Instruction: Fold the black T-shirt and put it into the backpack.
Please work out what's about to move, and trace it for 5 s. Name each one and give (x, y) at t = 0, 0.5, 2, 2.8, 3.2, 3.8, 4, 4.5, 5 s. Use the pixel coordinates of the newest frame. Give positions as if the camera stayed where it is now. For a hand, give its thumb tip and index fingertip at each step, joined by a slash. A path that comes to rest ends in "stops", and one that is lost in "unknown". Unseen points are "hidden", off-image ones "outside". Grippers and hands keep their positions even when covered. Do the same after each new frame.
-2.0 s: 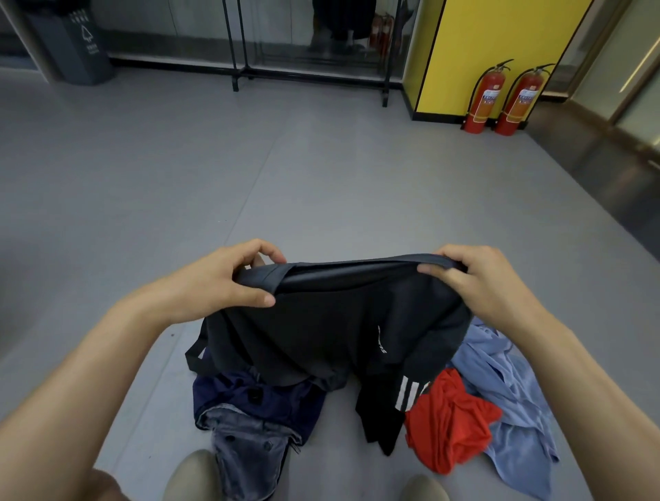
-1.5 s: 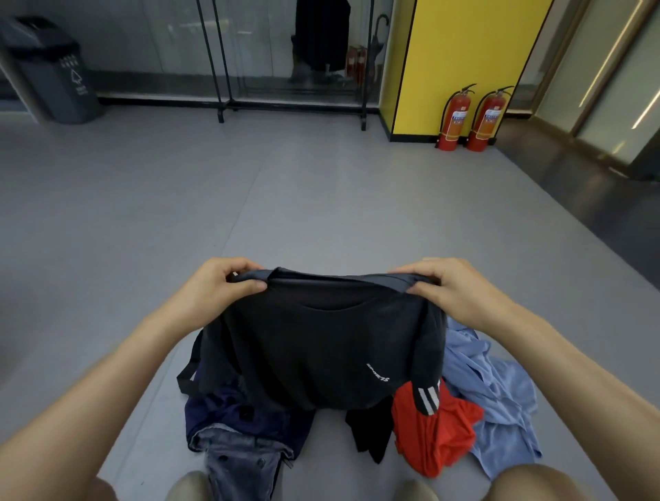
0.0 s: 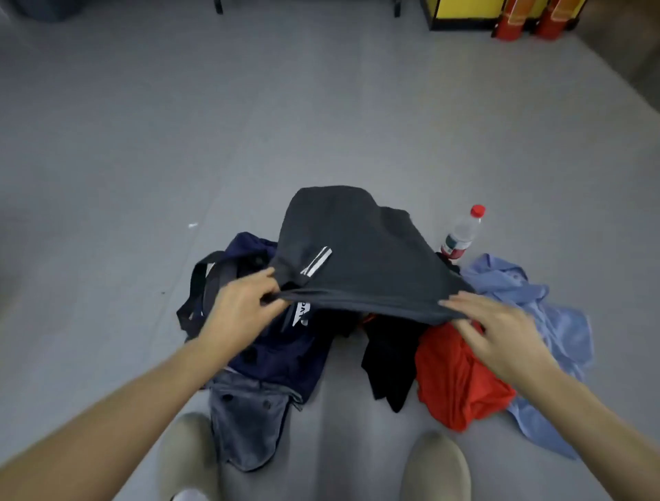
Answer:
dark grey T-shirt with white stripes: (356, 258) (357, 298) (348, 287) (352, 286) (335, 288) (336, 291) (342, 295) (338, 292) (341, 298)
left hand: (289, 301)/(272, 308) (296, 384)/(302, 365) (421, 305)/(431, 290) (385, 291)/(395, 295) (361, 304)/(361, 301) (297, 314)/(290, 292) (286, 310)/(281, 293) (271, 284)/(270, 280) (297, 326)/(287, 296)
right hand: (458, 318)/(439, 305) (401, 382)/(396, 374) (442, 332)/(445, 344) (391, 335)/(389, 333) (360, 359)/(361, 341) (327, 309)/(318, 287) (304, 286)/(298, 269) (283, 301)/(292, 293) (327, 328)/(326, 311)

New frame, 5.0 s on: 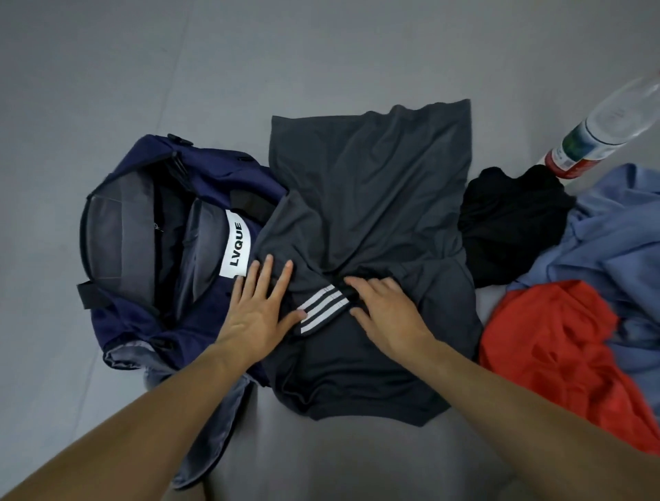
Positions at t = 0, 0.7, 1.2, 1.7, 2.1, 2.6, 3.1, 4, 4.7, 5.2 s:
dark grey T-shirt with white stripes: (371, 258) (361, 267) (365, 262) (373, 291) (374, 274) (376, 257) (378, 257) (379, 247) (375, 298) (383, 262)
left hand: (304, 307)/(286, 259) (308, 423)/(307, 356) (297, 394)/(312, 354) (298, 444)/(317, 411) (305, 372)/(304, 359) (338, 335)/(339, 300) (291, 361)/(300, 321) (337, 300)/(335, 258) (287, 383)/(301, 336) (299, 253)/(301, 231)
right hand: (352, 308)/(349, 279) (426, 442)/(415, 376) (434, 405)/(421, 361) (487, 458)/(440, 415) (452, 379)/(464, 394) (404, 352)/(407, 304) (458, 372)/(443, 333) (421, 309)/(429, 260) (459, 403)/(439, 354) (475, 280)/(464, 242)

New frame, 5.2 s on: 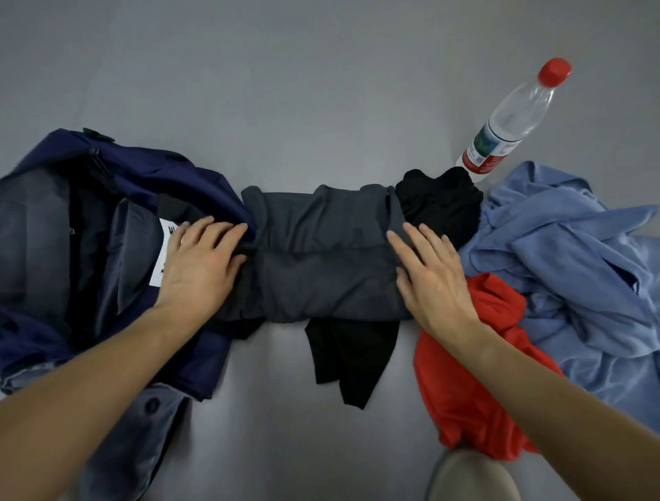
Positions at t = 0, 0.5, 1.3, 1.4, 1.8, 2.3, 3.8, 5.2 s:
dark grey T-shirt with white stripes: (322, 256) (317, 285) (316, 250) (318, 249) (316, 242) (314, 240) (287, 280) (288, 262)
black trousers with red stripes: (441, 212) (441, 212) (441, 212) (441, 212) (382, 303) (441, 278) stops
left hand: (235, 251)/(237, 229) (272, 352)/(267, 297) (270, 241)/(281, 215) (303, 268)/(295, 233) (290, 265)/(300, 222) (285, 310)/(277, 273) (297, 267)/(300, 227) (273, 323)/(289, 296)
right hand: (406, 267)/(394, 232) (367, 352)/(368, 284) (367, 246)/(364, 220) (354, 277)/(354, 241) (385, 294)/(416, 248) (460, 283)/(452, 221) (325, 408)/(298, 361) (303, 316)/(300, 285)

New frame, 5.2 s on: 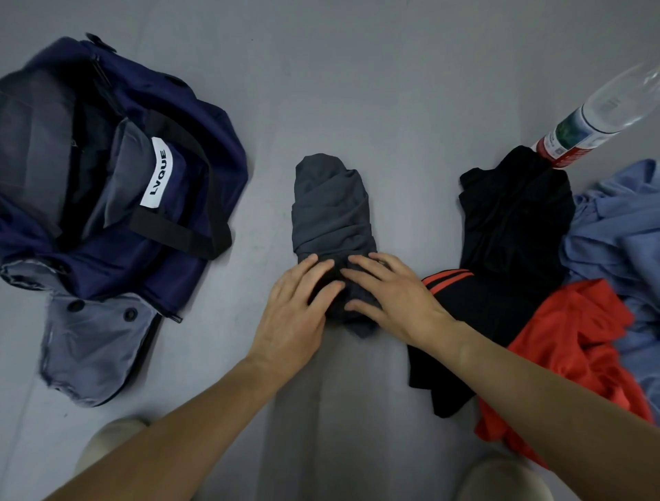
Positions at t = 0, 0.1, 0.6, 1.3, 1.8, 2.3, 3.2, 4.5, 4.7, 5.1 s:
dark grey T-shirt with white stripes: (335, 243) (334, 241) (334, 240) (352, 286) (354, 279) (358, 291) (331, 275) (147, 181) (164, 204) (170, 203)
navy blue backpack: (113, 181) (113, 181) (113, 181) (113, 181) (113, 181) (113, 181) (113, 181) (145, 239) (169, 251) (141, 243)
left hand: (316, 304)/(335, 279) (315, 310)/(333, 282) (324, 313)/(331, 270) (329, 299)/(322, 282) (344, 340)/(344, 286) (342, 307)/(343, 259) (345, 267)/(332, 269) (140, 169)/(125, 178) (165, 194)/(152, 195) (169, 194)/(152, 188)
right hand: (348, 301)/(344, 268) (352, 287)/(346, 260) (360, 338)/(351, 275) (367, 305)/(374, 271) (361, 342)/(363, 285) (369, 325)/(370, 285) (341, 283)/(348, 277) (202, 310)/(212, 318) (247, 315)/(254, 325) (194, 261)/(202, 257)

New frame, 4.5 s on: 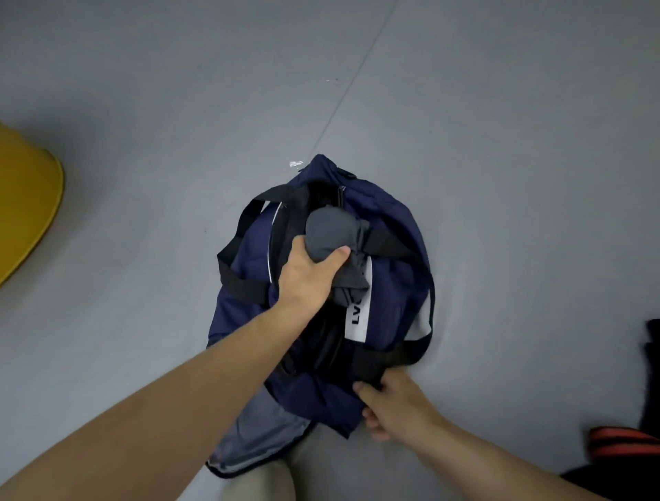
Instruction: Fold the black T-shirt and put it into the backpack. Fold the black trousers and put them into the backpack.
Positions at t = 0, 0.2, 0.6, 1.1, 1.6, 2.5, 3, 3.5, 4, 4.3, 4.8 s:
dark grey T-shirt with white stripes: (337, 248) (336, 266) (337, 264) (345, 264) (343, 277) (345, 275) (301, 313) (307, 299) (307, 299) (307, 299) hidden
navy blue backpack: (325, 300) (341, 316) (342, 315) (340, 312) (339, 311) (340, 314) (292, 334) (290, 312) stops
black trousers with red stripes: (634, 455) (634, 455) (634, 455) (634, 455) (634, 455) (634, 455) (634, 455) (638, 435) (600, 410) (654, 404) outside
left hand: (345, 243)/(324, 243) (349, 263)/(329, 256) (347, 261)/(328, 249) (351, 256)/(325, 224) (354, 268)/(337, 221) (351, 311)/(349, 264) (305, 372)/(310, 311) (460, 416)/(474, 354) outside/(655, 481) outside unknown
right hand: (354, 382)/(358, 391) (396, 403)/(398, 415) (387, 348)/(388, 343) (410, 307)/(398, 279) (404, 329)/(414, 278) (433, 349)/(440, 289) (394, 404)/(402, 340) outside/(645, 472) outside outside unknown

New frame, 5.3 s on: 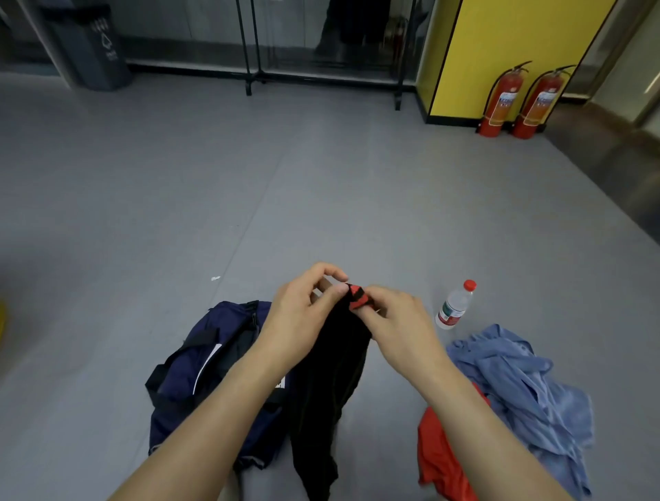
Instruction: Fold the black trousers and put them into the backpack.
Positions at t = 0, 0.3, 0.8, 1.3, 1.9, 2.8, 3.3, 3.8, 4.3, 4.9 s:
black trousers with red stripes: (328, 377) (339, 371) (328, 361) (338, 340) (351, 387) (335, 365) (340, 375) (340, 370) (341, 367) (323, 364)
left hand: (345, 284)/(349, 282) (316, 313)/(319, 310) (325, 269)/(333, 279) (302, 313)/(330, 279) (325, 319)/(348, 308) (331, 291)/(336, 287) (337, 307)/(358, 288) (346, 304)/(344, 294) (345, 311)/(346, 307) (341, 312)/(328, 316)
right hand: (352, 302)/(356, 313) (366, 297)/(356, 290) (325, 316)/(338, 294) (338, 282)/(336, 298) (362, 287)/(354, 310) (351, 318)/(331, 292) (335, 326)/(329, 310) (341, 306)/(338, 307) (349, 308)/(349, 298) (357, 308)/(358, 297)

